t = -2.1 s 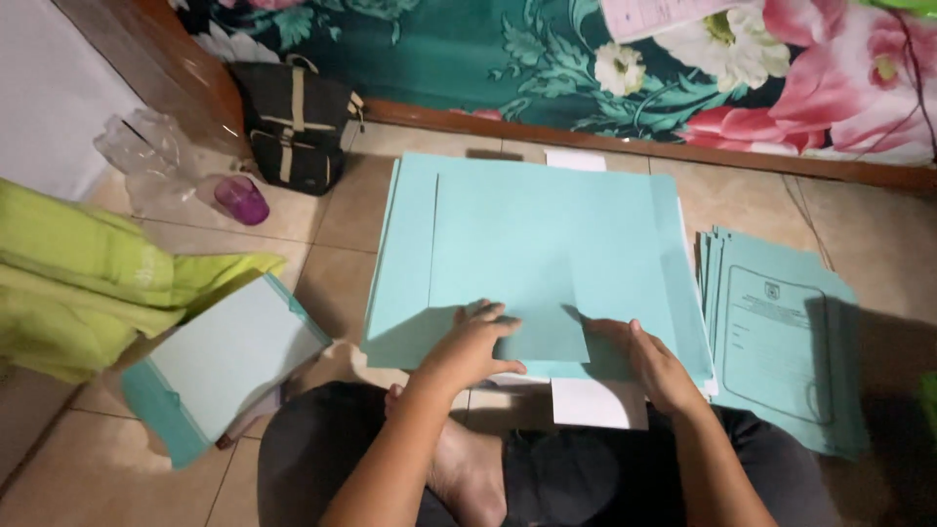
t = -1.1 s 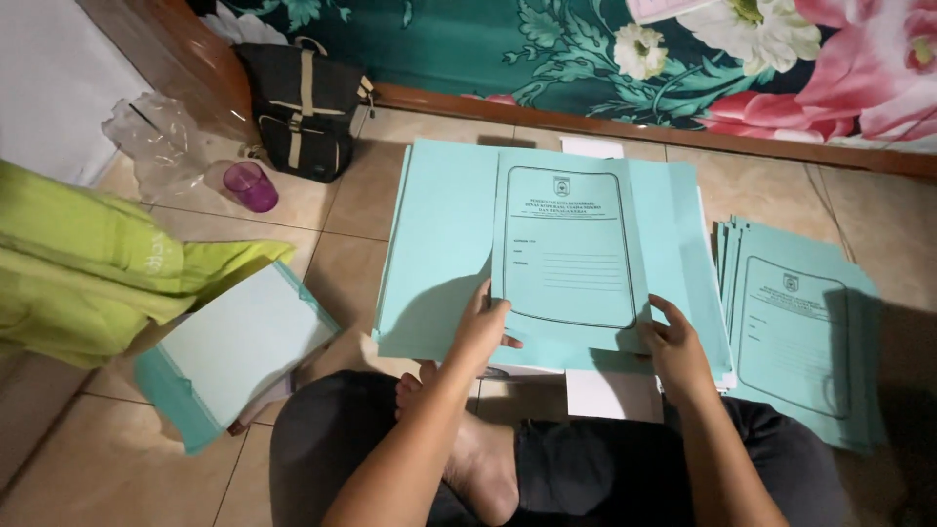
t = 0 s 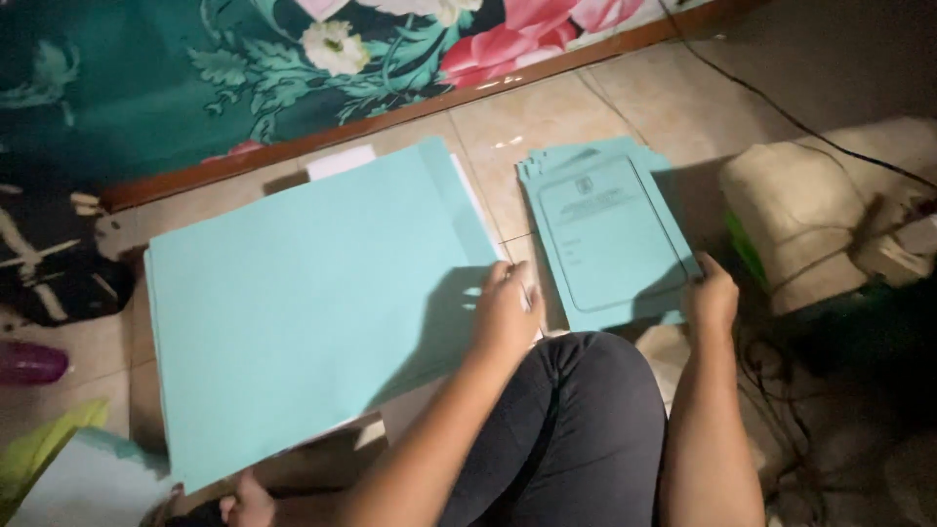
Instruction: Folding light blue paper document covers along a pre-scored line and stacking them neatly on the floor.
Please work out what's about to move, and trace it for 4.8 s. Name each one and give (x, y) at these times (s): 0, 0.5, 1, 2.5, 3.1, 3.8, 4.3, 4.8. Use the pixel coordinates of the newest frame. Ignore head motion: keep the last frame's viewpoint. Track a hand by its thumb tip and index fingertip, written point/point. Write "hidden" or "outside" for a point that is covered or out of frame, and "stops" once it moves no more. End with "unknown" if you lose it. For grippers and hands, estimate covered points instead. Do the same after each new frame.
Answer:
light blue paper document cover: (609, 237) (594, 262) stops
light blue paper document cover: (322, 305) (322, 305) (294, 327) (295, 332) (292, 335) (312, 327) (296, 337) (260, 335)
left hand: (537, 295)/(528, 267) (456, 322)/(439, 279) (445, 319)/(436, 288) (457, 339)/(439, 301) (435, 332)/(439, 302) (442, 323)/(451, 292) (422, 276)/(428, 273) (235, 325)/(220, 314)
right hand: (694, 281)/(696, 256) (485, 321)/(493, 291) (472, 320)/(468, 291) (443, 259)/(427, 229) (421, 256)/(415, 224) (484, 313)/(501, 296) (444, 339)/(438, 326) (426, 303)/(415, 307)

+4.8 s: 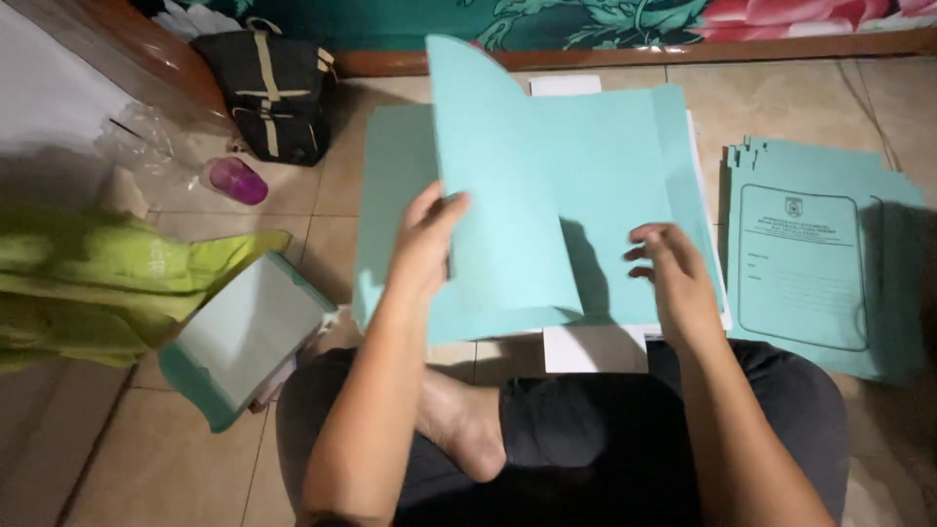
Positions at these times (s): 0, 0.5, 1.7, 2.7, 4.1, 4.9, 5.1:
light blue paper document cover: (498, 205) (550, 227) (822, 213) (803, 258) stops
light blue paper document cover: (615, 183) (615, 183) (615, 183) (615, 183) (452, 205) (427, 225) (431, 240)
left hand: (471, 190)/(446, 180) (446, 270)/(412, 238) (671, 250)/(675, 225) (655, 273)/(657, 231) (644, 272)/(630, 240) (622, 266)/(625, 243) (622, 267)/(630, 247)
right hand: (649, 233)/(630, 234) (575, 278)/(591, 255) (918, 295)/(934, 278) (687, 265)/(705, 235) (630, 171)/(635, 134) (628, 198)/(637, 162) (644, 236)/(648, 206)

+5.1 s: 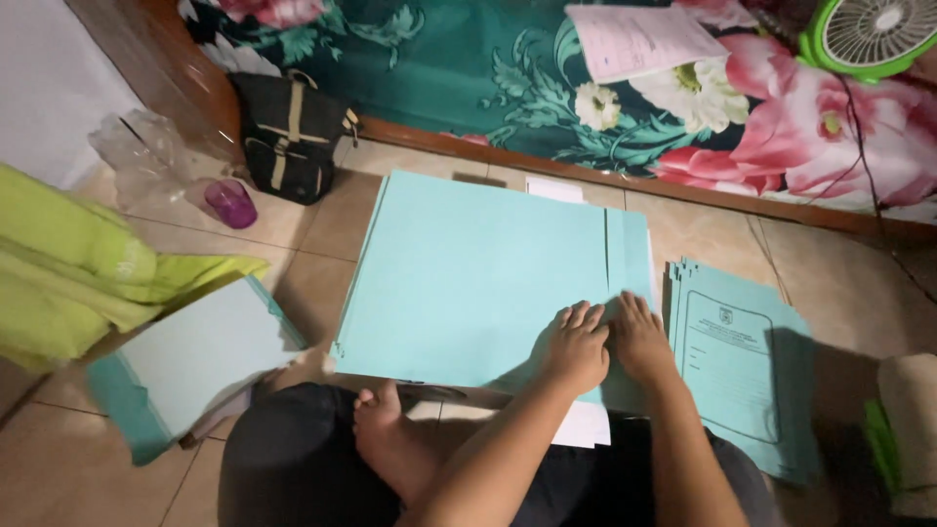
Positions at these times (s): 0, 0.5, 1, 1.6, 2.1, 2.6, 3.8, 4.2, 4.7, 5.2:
light blue paper document cover: (483, 285) (486, 287) (488, 289) (486, 288) (563, 276) (520, 291) (512, 284) (539, 288) (547, 289) (543, 275)
left hand: (601, 345)/(607, 329) (593, 340)/(608, 327) (584, 349)/(610, 319) (591, 345)/(613, 324) (624, 296)/(617, 283) (400, 311)/(380, 274) (468, 335)/(447, 291) (508, 402)/(508, 342) (545, 394)/(540, 356) (507, 323)/(520, 299)
right hand: (616, 323)/(619, 298) (622, 350)/(641, 328) (619, 350)/(622, 334) (618, 348)/(626, 341) (631, 347)/(627, 330) (531, 384)/(532, 357) (498, 377)/(514, 340) (611, 337)/(572, 338) (578, 348)/(567, 335) (577, 348)/(557, 339)

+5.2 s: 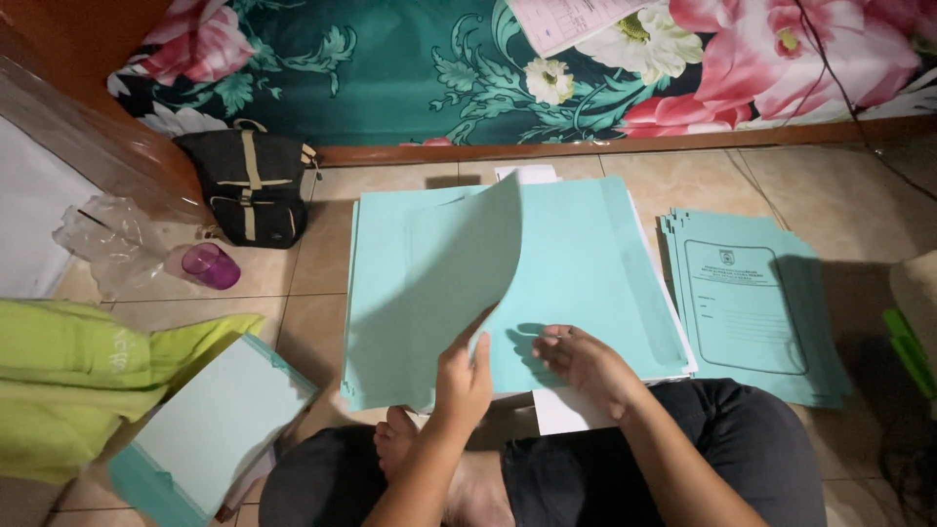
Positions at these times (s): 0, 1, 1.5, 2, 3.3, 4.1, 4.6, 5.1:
light blue paper document cover: (505, 278) (536, 280) (556, 265) (774, 282) (746, 308) stops
light blue paper document cover: (392, 290) (392, 290) (392, 290) (392, 290) (392, 290) (482, 291) (481, 290) (472, 287)
left hand: (485, 330)/(494, 302) (471, 338)/(458, 324) (478, 331)/(477, 314) (717, 319)/(709, 277) (611, 328)/(639, 295) (613, 325)/(648, 308) (610, 322)/(639, 302) (620, 303)/(629, 268)
right hand: (565, 334)/(546, 328) (581, 337)/(612, 314) (619, 334)/(634, 306) (848, 344)/(865, 327) (646, 327)/(646, 305) (652, 318)/(650, 310) (643, 328)/(660, 303) (628, 334)/(624, 338)

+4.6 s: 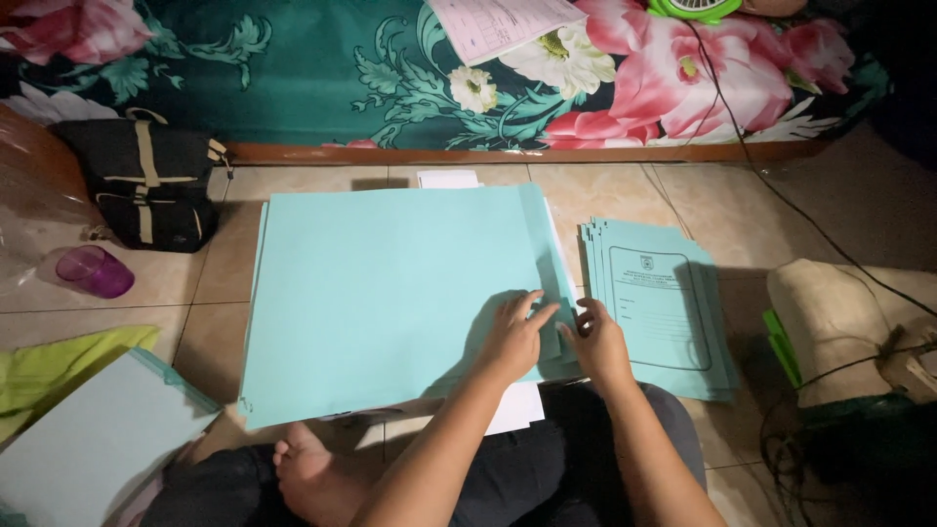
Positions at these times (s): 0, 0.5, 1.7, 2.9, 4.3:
light blue paper document cover: (407, 297) (401, 294) (401, 303) (388, 283) (453, 296)
left hand: (533, 326)/(559, 305) (543, 307)/(551, 273) (535, 299)/(522, 271) (319, 335)/(320, 322) (401, 359)/(396, 324)
right hand: (563, 330)/(578, 305) (550, 336)/(547, 341) (561, 353)/(563, 339) (466, 390)/(462, 351) (430, 376)/(424, 333)

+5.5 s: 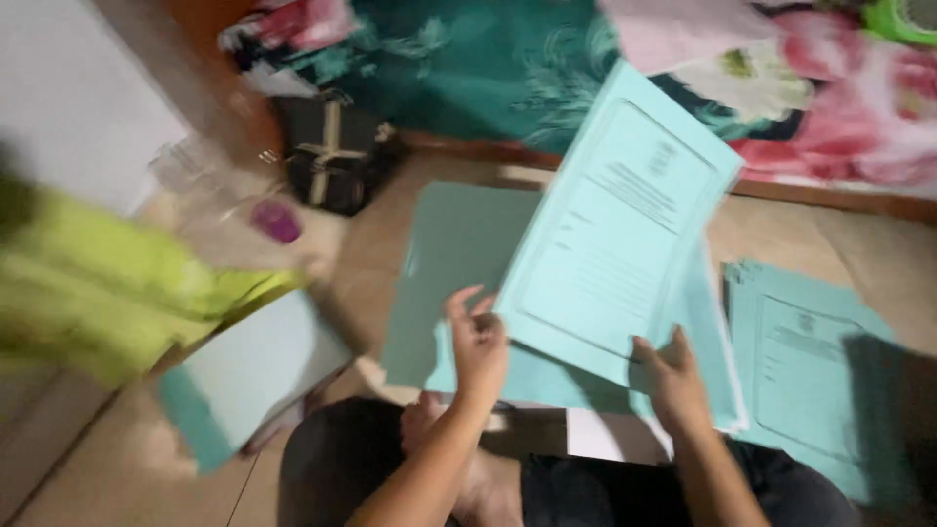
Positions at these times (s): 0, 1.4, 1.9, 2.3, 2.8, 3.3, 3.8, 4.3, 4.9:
light blue paper document cover: (615, 234) (573, 292) (566, 281) (842, 351) (817, 378) stops
light blue paper document cover: (461, 263) (461, 263) (461, 263) (461, 263) (461, 263) (461, 263) (461, 263) (536, 297) (532, 292)
left hand: (501, 330)/(480, 290) (508, 329)/(499, 308) (511, 332)/(498, 294) (786, 370)/(786, 328) (660, 339)/(656, 302) (650, 351)/(652, 322) (650, 359)/(649, 325) (643, 356)/(644, 325) (661, 371)/(652, 353)
right hand: (639, 342)/(677, 331) (641, 348)/(641, 340) (636, 337)/(647, 317) (929, 433)/outside (845, 389)/(862, 378) (684, 369)/(702, 347) (697, 367)/(708, 359) (685, 347)/(696, 335) (682, 339)/(679, 333)

